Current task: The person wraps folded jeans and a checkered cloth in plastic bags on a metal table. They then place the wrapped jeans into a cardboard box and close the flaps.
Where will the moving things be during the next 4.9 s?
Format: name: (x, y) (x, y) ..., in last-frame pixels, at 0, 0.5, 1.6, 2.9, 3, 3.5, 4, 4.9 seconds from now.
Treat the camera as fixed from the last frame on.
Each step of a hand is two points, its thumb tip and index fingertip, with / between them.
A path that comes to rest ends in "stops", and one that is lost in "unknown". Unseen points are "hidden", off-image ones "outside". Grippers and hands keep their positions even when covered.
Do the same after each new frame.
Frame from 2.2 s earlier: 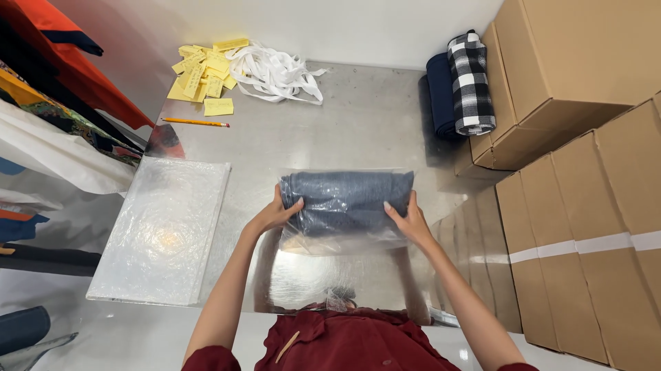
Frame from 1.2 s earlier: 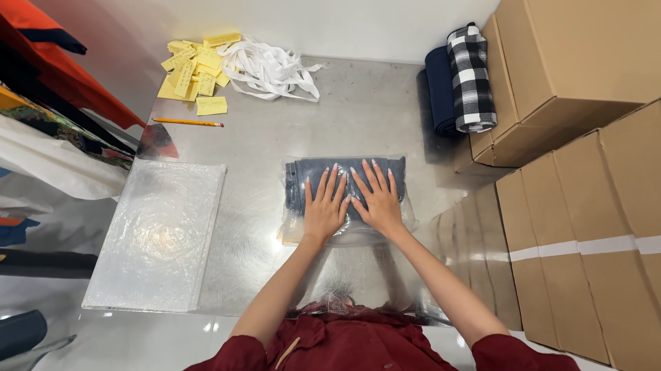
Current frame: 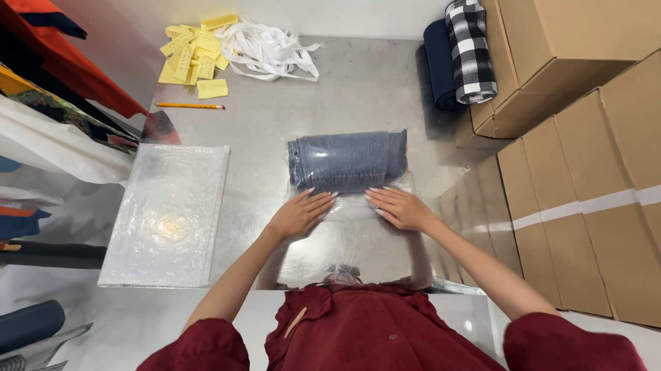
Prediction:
folded jeans in clear plastic bag: (347, 165) (349, 165) (285, 111) (277, 99) (279, 102) (263, 91) stops
clear plastic bag: (167, 214) (167, 214) (167, 214) (167, 214) (167, 214) (165, 209) (162, 210) (246, 209)
left hand: (326, 218)/(336, 203) (289, 211)/(295, 209) (239, 88)/(233, 99) (221, 97)/(220, 102) (208, 114)/(205, 114) (160, 176)/(132, 165) (156, 181)/(128, 171) (232, 186)/(240, 186)
right hand: (377, 211)/(366, 200) (416, 193)/(413, 197) (319, 90)/(330, 106) (302, 75)/(325, 92) (313, 88)/(336, 95) (208, 182)/(212, 155) (214, 180)/(222, 179) (290, 177)/(292, 178)

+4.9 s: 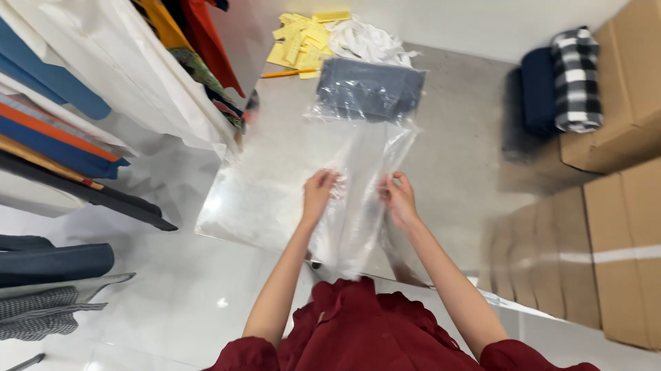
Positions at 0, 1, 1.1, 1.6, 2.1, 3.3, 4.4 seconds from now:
clear plastic bag: (353, 196) (401, 222) (399, 218) (386, 209) (385, 198) (405, 213) (416, 203)
left hand: (338, 173)/(341, 174) (441, 158)/(446, 146) (442, 150)/(442, 144) (430, 139)/(432, 144) (428, 133)/(426, 129) (461, 158)/(454, 170) (462, 161)/(456, 161)
right hand: (388, 175)/(389, 176) (451, 194)/(452, 185) (455, 194)/(455, 183) (434, 144)/(431, 154) (449, 183)/(448, 180) (463, 183)/(465, 182) (476, 175)/(475, 172)

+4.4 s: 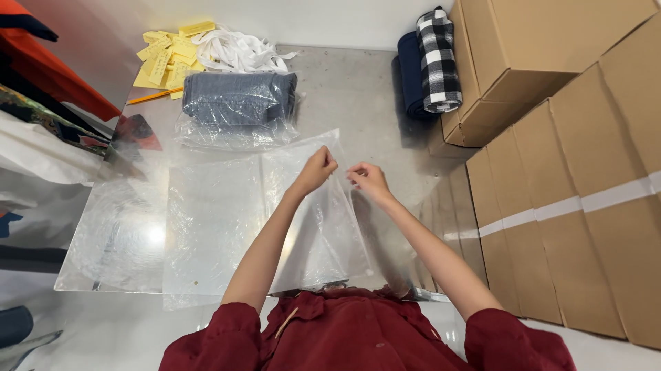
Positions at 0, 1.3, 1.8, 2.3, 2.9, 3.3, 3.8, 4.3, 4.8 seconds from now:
clear plastic bag: (263, 222) (265, 210) (268, 208) (265, 215) (268, 219) (268, 214) (267, 210) stops
rolled black and white checkered cloth: (439, 62) (430, 62) (426, 67) (371, 136) (355, 168) (354, 169) (384, 178) (376, 187) (373, 199)
left hand: (335, 162)/(330, 164) (340, 185)/(337, 179) (338, 183)/(336, 179) (339, 189)/(336, 187) (338, 193)/(335, 187) (337, 194)/(334, 187) (339, 187)/(335, 185) (340, 191)/(322, 174) (328, 189)/(329, 193)
right hand: (347, 175)/(348, 171) (426, 98)/(429, 108) (415, 97)/(432, 98) (386, 177)/(394, 166) (377, 166)/(385, 157) (352, 171)/(361, 166) (363, 187)/(392, 168) (352, 192)/(369, 178) (358, 186)/(360, 183)

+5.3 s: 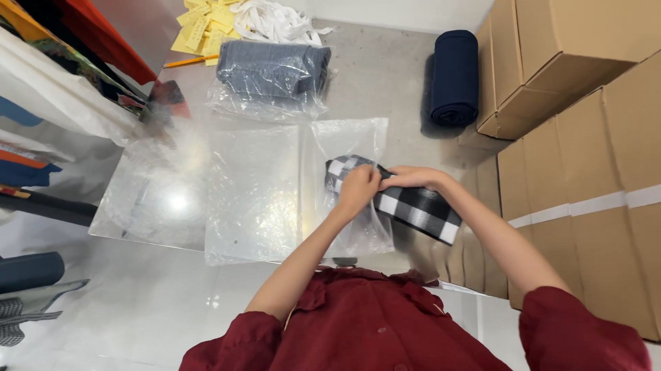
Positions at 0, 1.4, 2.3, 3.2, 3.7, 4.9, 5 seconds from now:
clear plastic bag: (297, 190) (365, 202) (369, 207) (355, 205) (338, 224) (321, 265) (323, 263)
rolled black and white checkered cloth: (395, 199) (369, 233) (357, 205) (307, 146) (307, 188) stops
left hand: (377, 172)/(371, 183) (315, 249)/(312, 227) (339, 246)/(338, 245) (307, 263)/(307, 264) (308, 269)/(306, 268) (454, 302)/(448, 319) (450, 290)/(446, 311)
right hand: (373, 187)/(377, 182) (401, 204)/(390, 201) (367, 183)/(369, 186) (314, 140)/(323, 145) (380, 260)/(375, 251) (435, 291)/(437, 313) (437, 292)/(436, 320)

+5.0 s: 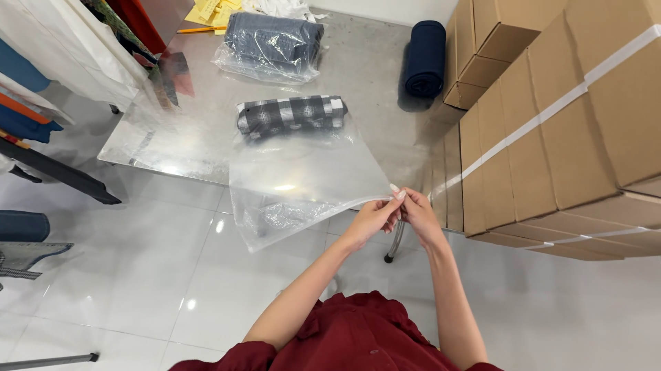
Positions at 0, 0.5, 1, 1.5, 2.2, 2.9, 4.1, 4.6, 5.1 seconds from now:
clear plastic bag: (302, 168) (305, 166) (314, 167) (318, 171) (302, 132) (293, 80) (296, 138) stops
rolled black and white checkered cloth: (291, 115) (291, 115) (291, 115) (291, 115) (297, 125) (285, 58) (285, 114) stops
left hand: (403, 194)/(401, 215) (343, 196)/(343, 207) (249, 226)/(248, 232) (218, 193)/(258, 187) (240, 131)/(239, 136) (231, 98)/(229, 99) (279, 157)/(298, 136) (295, 154)/(292, 137) (265, 160)/(260, 145)
right hand: (391, 187)/(390, 208) (399, 184)/(404, 201) (426, 187)/(411, 201) (369, 152)/(371, 152) (373, 113)/(375, 117) (367, 77)/(367, 81) (316, 138)/(294, 124) (308, 146)/(300, 131) (335, 140)/(327, 126)

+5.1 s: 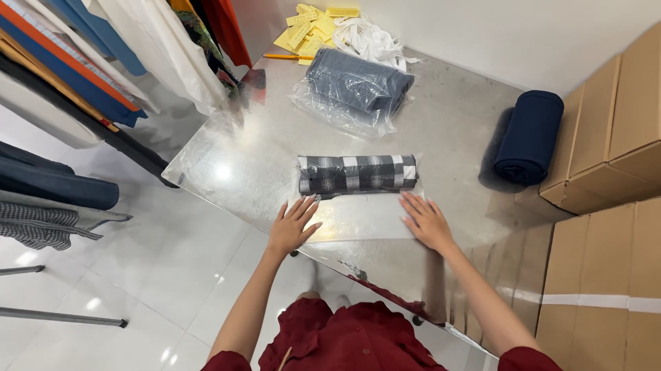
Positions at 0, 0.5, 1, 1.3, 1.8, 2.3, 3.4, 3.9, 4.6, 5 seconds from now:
clear plastic bag: (358, 200) (367, 203) (292, 161) (273, 148) (260, 145) stops
rolled black and white checkered cloth: (357, 174) (364, 179) (291, 138) (272, 123) (261, 123) stops
flat brown cardboard box: (640, 103) (640, 103) (640, 103) (640, 103) (640, 103) (640, 103) outside (470, 43) (410, 180) (418, 214)
left hand: (321, 225)/(319, 204) (321, 184)/(298, 172) (240, 130)/(238, 125) (230, 102)/(228, 99) (305, 67)/(315, 72) (397, 54)/(404, 62) (433, 91)/(439, 96) (430, 105)/(396, 101) (332, 176)/(332, 173) (347, 194)/(346, 194)
right hand: (403, 218)/(397, 199) (413, 194)/(427, 176) (326, 152)/(335, 140) (340, 150)/(351, 139) (467, 183)/(467, 182) (625, 172)/(600, 176) (602, 119)/(584, 147) (414, 142)/(412, 146) (452, 264)/(430, 272) (468, 294)/(438, 298)

